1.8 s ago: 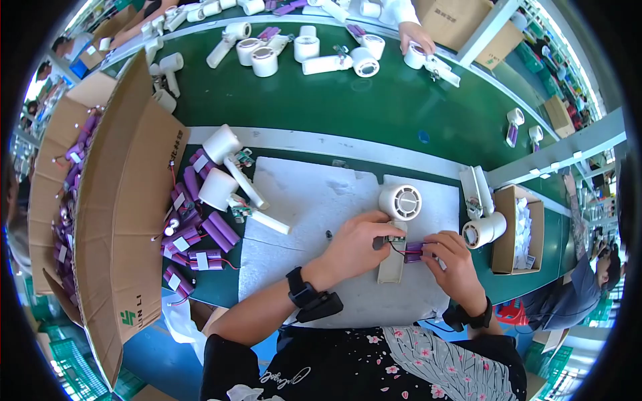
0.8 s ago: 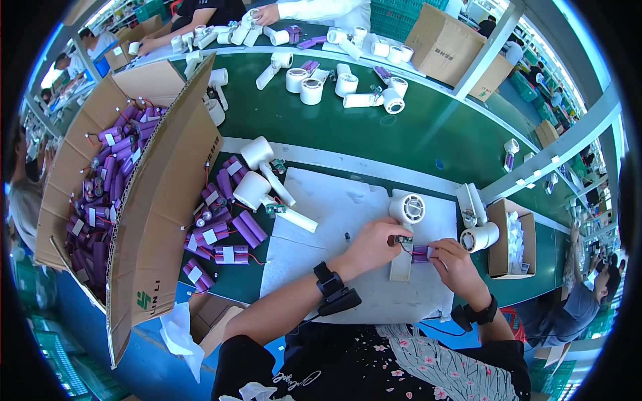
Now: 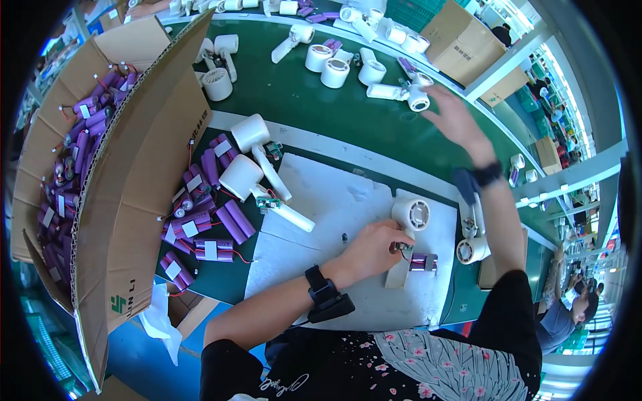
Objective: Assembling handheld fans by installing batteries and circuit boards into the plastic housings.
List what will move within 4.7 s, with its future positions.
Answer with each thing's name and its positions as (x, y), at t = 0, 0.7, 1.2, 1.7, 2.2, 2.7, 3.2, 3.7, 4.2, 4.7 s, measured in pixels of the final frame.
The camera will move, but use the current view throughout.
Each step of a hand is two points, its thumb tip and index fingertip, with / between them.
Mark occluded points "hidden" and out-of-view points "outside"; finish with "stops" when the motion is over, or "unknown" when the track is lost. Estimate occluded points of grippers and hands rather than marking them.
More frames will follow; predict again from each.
white handheld fan housing: (406, 237) (412, 238) (409, 237) (409, 241) (409, 246) (410, 238) (404, 240) (407, 238) (410, 249) (410, 251)
white handheld fan housing: (337, 68) (341, 85) (310, 150) (296, 162) stops
white handheld fan housing: (404, 95) (373, 104) (342, 181) (339, 156) (326, 175) (331, 178) stops
white handheld fan housing: (213, 81) (213, 81) (213, 81) (213, 81) (213, 81) (213, 81) (277, 84) (378, 134) (372, 168) (366, 166)
white handheld fan housing: (208, 54) (208, 54) (208, 54) (208, 54) (208, 54) (208, 54) (263, 55) (345, 95) (350, 122) (368, 125)
white handheld fan housing: (227, 52) (227, 52) (227, 52) (227, 52) (227, 52) (227, 52) (284, 51) (365, 94) (381, 130) (392, 139)
right hand: (426, 112)/(422, 89) (341, 82)/(349, 80) (335, 176)/(341, 164) (336, 125)/(349, 139) (311, 145)/(311, 139) (269, 89)/(275, 51) (270, 91)/(282, 76) (379, 137)/(378, 123) (368, 180)/(379, 160) (356, 169)/(372, 156)

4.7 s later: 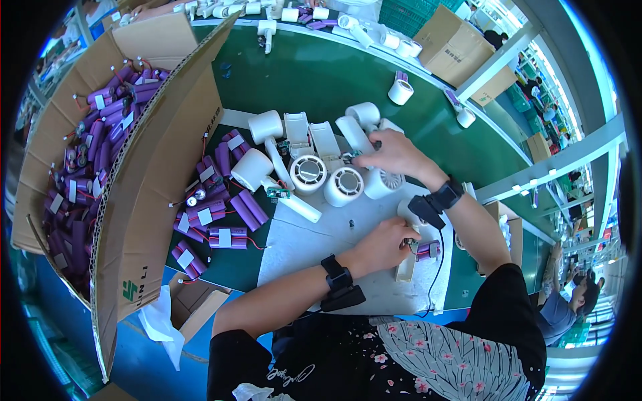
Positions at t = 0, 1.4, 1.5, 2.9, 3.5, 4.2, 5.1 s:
white handheld fan housing: (411, 239) (404, 261) (398, 252) (351, 240) (354, 246) (363, 248) (424, 174)
purple battery pack: (427, 251) (427, 251) (427, 251) (411, 283) (384, 281) (376, 283) (425, 192)
white handheld fan housing: (368, 156) (365, 187) stops
white handheld fan housing: (368, 120) (382, 165) stops
white handheld fan housing: (390, 132) (390, 202) (399, 193) stops
left hand: (404, 247)/(418, 239) (407, 259)/(416, 250) (404, 259)/(415, 249) (408, 245)/(420, 233) (410, 245)/(419, 234) (410, 259)/(419, 235) (432, 256)/(442, 234)
right hand: (357, 163)/(371, 151) (380, 193)/(384, 161) (406, 202)/(407, 165) (436, 295)/(430, 252) (412, 286)/(421, 252) (411, 278)/(422, 245) (442, 214)/(445, 190)

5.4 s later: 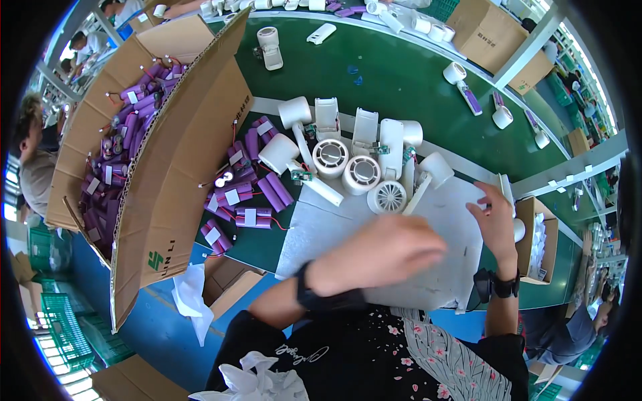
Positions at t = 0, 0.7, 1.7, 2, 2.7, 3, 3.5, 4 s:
white handheld fan housing: (427, 178) (426, 182) (457, 211) (457, 211) (457, 211) (457, 211) (457, 211) hidden
purple battery pack: (275, 192) (272, 190) (400, 202) (470, 216) (460, 234) (465, 232) (467, 230) (457, 231)
white handheld fan housing: (270, 47) (270, 47) (270, 47) (270, 47) (318, 55) (338, 52) (446, 149) (431, 170)
left hand: (427, 254)/(434, 244) (287, 205)/(274, 179) (392, 223)/(391, 188) (464, 233)/(475, 209) (457, 262)/(466, 244) (456, 263)/(467, 238) (457, 259)/(469, 241) (451, 257)/(461, 244)
right hand: (474, 207)/(479, 183) (430, 188)/(437, 154) (466, 225)/(479, 196) (481, 249)/(475, 229) (327, 68)/(339, 64) (356, 54)/(355, 53) (462, 171)/(458, 171) (453, 195)/(451, 187)

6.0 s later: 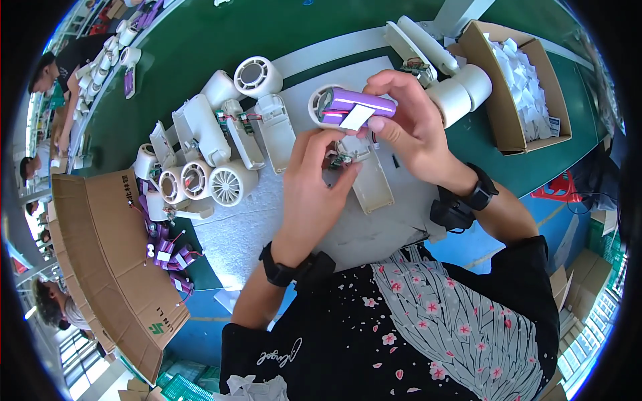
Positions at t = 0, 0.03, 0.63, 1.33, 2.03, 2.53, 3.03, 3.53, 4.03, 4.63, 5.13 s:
purple battery pack: (356, 108) (358, 110) (352, 142) (360, 112) (368, 111) hidden hidden hidden hidden hidden hidden
small green circuit board: (339, 159) (338, 159) (343, 163) (338, 154) (334, 157) (333, 157) (336, 160) (341, 164) (345, 165) (356, 168) (359, 169)
left hand: (358, 165)/(339, 134) (357, 164)/(339, 132) (360, 164)/(342, 140) (339, 164)/(340, 145) (339, 178)/(340, 162) (343, 175)/(333, 155) (349, 174)/(335, 154) (352, 179)/(340, 159) (354, 184)/(343, 162) (357, 182)/(350, 160) (357, 181)/(356, 157)
right hand: (369, 121)/(363, 84) (371, 123)/(367, 83) (364, 147)/(356, 121) (383, 119)/(374, 88) (407, 113)/(380, 103) (381, 138)/(372, 122) (362, 170)/(354, 158) (372, 173)/(365, 168) (373, 175)/(363, 168) (379, 178)/(372, 174) (377, 167)/(362, 153)

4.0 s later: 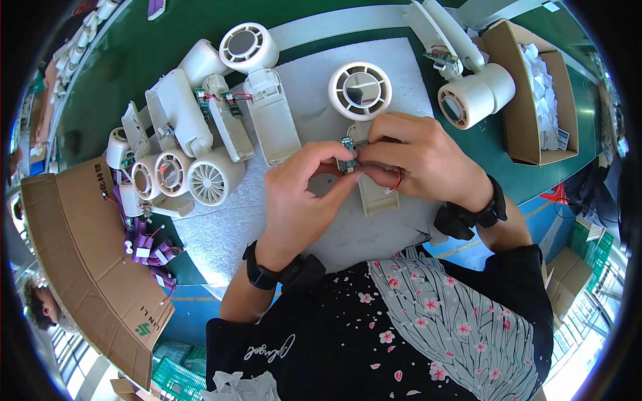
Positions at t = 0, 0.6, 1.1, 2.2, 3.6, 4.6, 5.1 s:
small green circuit board: (347, 156) (359, 161) (365, 164) (360, 152) (369, 147) (370, 151) (369, 143)
left hand: (355, 178)/(345, 154) (359, 177)/(355, 153) (360, 176)/(363, 151) (365, 167)/(357, 135) (361, 164)/(370, 141) (360, 165)/(376, 140) (363, 160)/(370, 131)
right hand: (377, 169)/(368, 162) (383, 173)/(378, 169) (384, 162)/(372, 148) (387, 157)/(376, 147) (389, 147)/(384, 128) (407, 147)/(398, 137) (393, 156)/(387, 144)

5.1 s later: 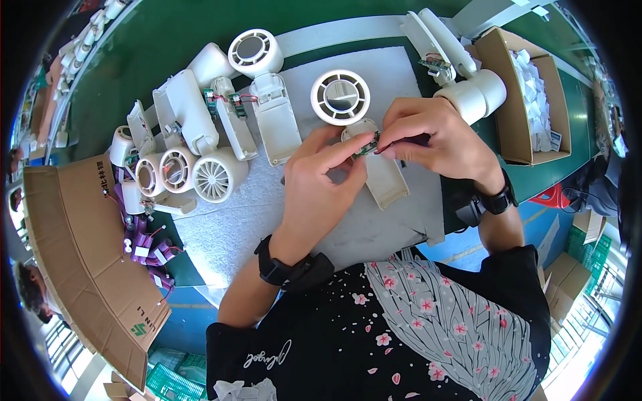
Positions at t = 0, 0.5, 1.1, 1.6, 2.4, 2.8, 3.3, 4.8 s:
purple battery pack: (415, 140) hidden hidden hidden hidden hidden hidden (401, 152)
right hand: (390, 159)/(385, 148) (386, 157)/(384, 154) (383, 169)/(386, 167) (384, 172)/(386, 169) (384, 172)/(388, 168) (382, 168)/(381, 164) (379, 167)/(378, 162) (377, 161)/(372, 134)

